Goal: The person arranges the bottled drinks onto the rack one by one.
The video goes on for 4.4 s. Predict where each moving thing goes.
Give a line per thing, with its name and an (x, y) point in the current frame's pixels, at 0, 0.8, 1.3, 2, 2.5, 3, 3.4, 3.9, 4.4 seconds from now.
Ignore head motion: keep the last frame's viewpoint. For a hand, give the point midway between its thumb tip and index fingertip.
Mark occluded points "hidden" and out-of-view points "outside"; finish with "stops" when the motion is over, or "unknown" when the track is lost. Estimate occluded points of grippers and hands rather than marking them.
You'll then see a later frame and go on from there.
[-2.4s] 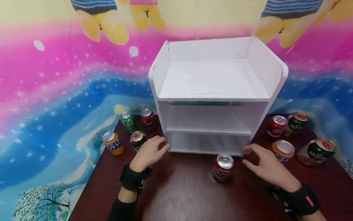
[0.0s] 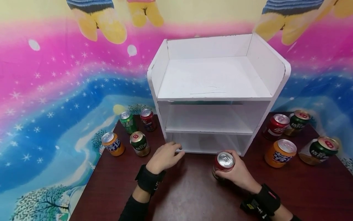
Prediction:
red Coca-Cola can: (223, 166) (219, 161) (219, 144) (223, 116) (225, 91) (221, 78) (216, 75) (214, 72) (212, 71)
right hand: (222, 163) (217, 159) (217, 141) (223, 108) (223, 79) (219, 64) (214, 59) (210, 71) (208, 73)

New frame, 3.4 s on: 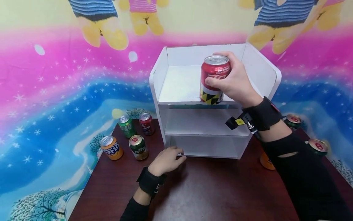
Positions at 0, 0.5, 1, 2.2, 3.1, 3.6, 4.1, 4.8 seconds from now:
red Coca-Cola can: (214, 80) (212, 77) (210, 76) (197, 77) (190, 76) (187, 76) (187, 76) (183, 76)
right hand: (212, 65) (209, 76) (207, 78) (194, 79) (187, 80) (185, 80) (185, 83) (182, 84)

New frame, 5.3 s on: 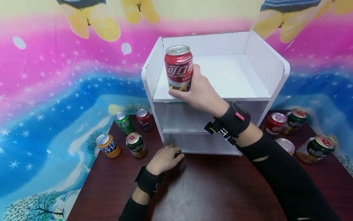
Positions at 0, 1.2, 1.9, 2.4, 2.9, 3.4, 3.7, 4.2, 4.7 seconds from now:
red Coca-Cola can: (179, 70) (176, 70) (175, 69) (173, 69) (170, 69) (166, 70) (165, 70) stops
right hand: (179, 79) (178, 80) (176, 80) (174, 80) (171, 80) (168, 80) (166, 81) (164, 81) (169, 78)

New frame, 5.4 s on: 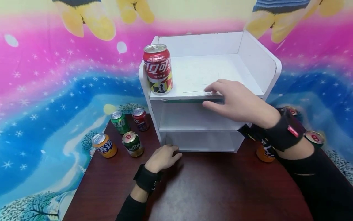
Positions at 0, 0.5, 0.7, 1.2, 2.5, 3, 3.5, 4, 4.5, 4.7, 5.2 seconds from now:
left hand: (182, 156) (180, 153) (177, 152) (169, 155) (136, 135) (136, 137) (136, 138) (139, 140) (140, 138) (139, 136) (140, 133)
right hand: (207, 100) (225, 127) (225, 137) (223, 154) (221, 161) stops

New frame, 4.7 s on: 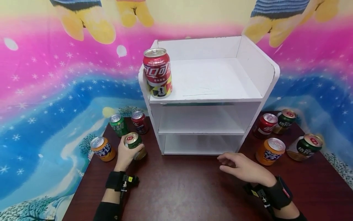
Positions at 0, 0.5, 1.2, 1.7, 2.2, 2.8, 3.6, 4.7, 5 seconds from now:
green and gold kvass can: (135, 146) (136, 143) (158, 144) (180, 131) (194, 104) (201, 85) (202, 75) (202, 71) (202, 70)
left hand: (138, 139) (139, 136) (165, 139) (189, 124) (203, 96) (210, 73) (211, 63) (204, 71) (204, 70)

